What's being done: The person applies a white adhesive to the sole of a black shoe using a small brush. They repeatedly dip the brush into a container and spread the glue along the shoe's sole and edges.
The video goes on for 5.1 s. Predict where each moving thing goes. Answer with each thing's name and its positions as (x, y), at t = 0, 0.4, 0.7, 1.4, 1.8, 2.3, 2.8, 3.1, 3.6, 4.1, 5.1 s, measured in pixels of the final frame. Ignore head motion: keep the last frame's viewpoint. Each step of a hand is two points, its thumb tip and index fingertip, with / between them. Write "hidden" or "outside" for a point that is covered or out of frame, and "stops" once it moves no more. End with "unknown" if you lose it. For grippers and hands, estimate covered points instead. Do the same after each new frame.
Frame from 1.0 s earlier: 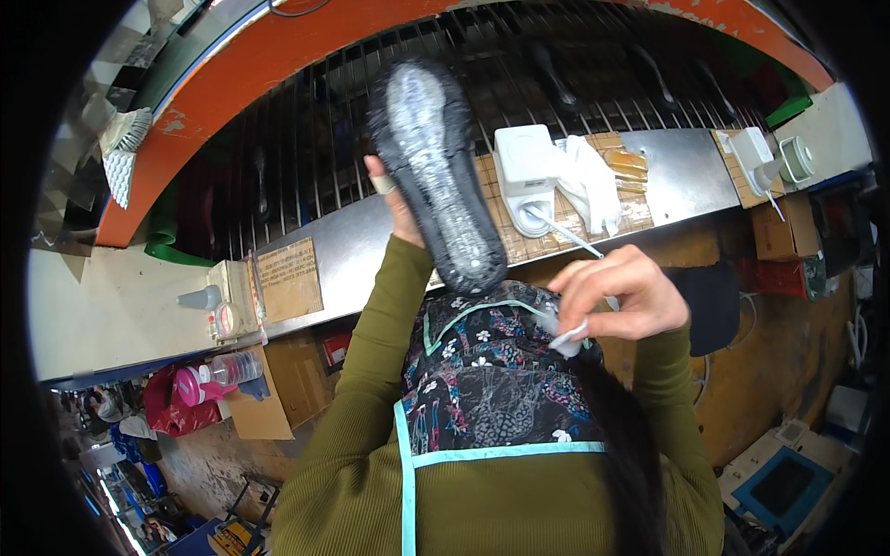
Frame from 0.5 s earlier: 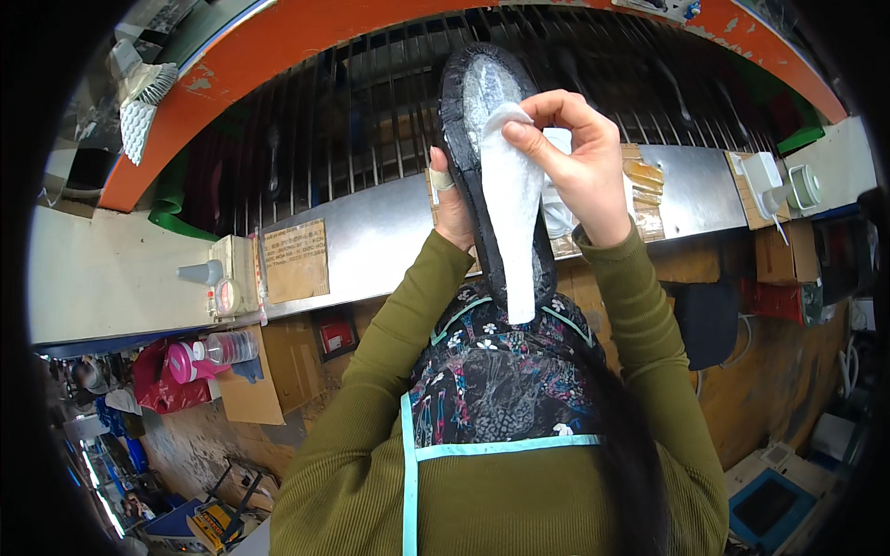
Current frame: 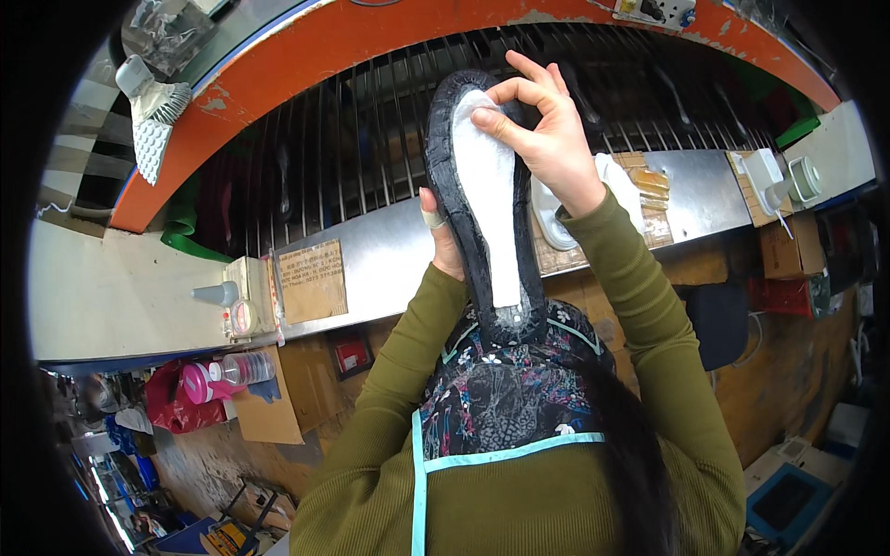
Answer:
black shoe with silvery bottom: (483, 206) (472, 205) (478, 211) (475, 209) (463, 214) (479, 219) (523, 201) (494, 193) (420, 184) (362, 183) (335, 147)
white sole filler pad: (489, 195) (478, 194) (484, 202) (462, 198) (457, 196) (475, 200) (526, 192) (495, 182) (419, 177) (352, 161) (333, 138)
small white glue brush: (600, 248) (600, 248) (600, 248) (600, 248) (586, 242) (592, 243) (565, 183) (548, 234) (468, 118) (460, 137) (522, 147)
black shoe on teal last: hidden hidden hidden hidden (448, 109) (448, 109) (448, 109) (448, 109) (448, 109) (448, 109) (442, 158)
left hand: (411, 188)/(481, 156) (406, 195)/(478, 161) (413, 200)/(479, 167) (408, 185)/(487, 166) (396, 197)/(470, 182) (416, 200)/(475, 189) (457, 181)/(515, 176) (438, 178)/(500, 172) (387, 197)/(444, 187) (347, 202)/(387, 190) (353, 174)/(389, 179)
right hand: (475, 120)/(485, 106) (466, 117)/(482, 109) (479, 111)/(502, 80) (549, 302)/(506, 273) (588, 250)/(593, 243) (603, 245)/(599, 253) (588, 195)/(586, 183) (573, 236)/(571, 222) (494, 133)/(495, 126) (459, 148)/(477, 159) (503, 195)/(515, 182)

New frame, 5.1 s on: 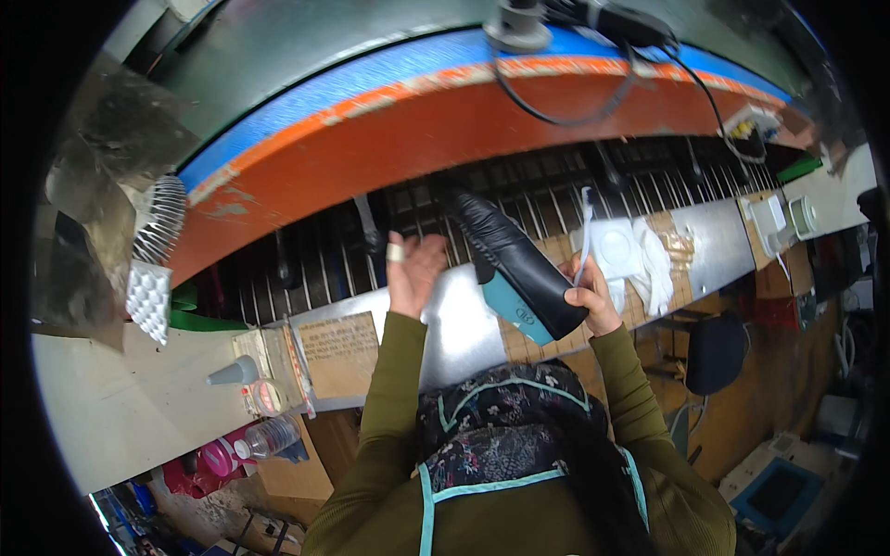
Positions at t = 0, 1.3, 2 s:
small white glue brush: (585, 239) (620, 305) (665, 331)
black shoe on teal last: (517, 264) (470, 385) (603, 298)
left hand: (382, 244)/(415, 240) (527, 380)/(478, 336) (574, 292)/(556, 242)
right hand: (567, 292)/(573, 271) (629, 300)/(626, 305) (671, 338)/(677, 326)

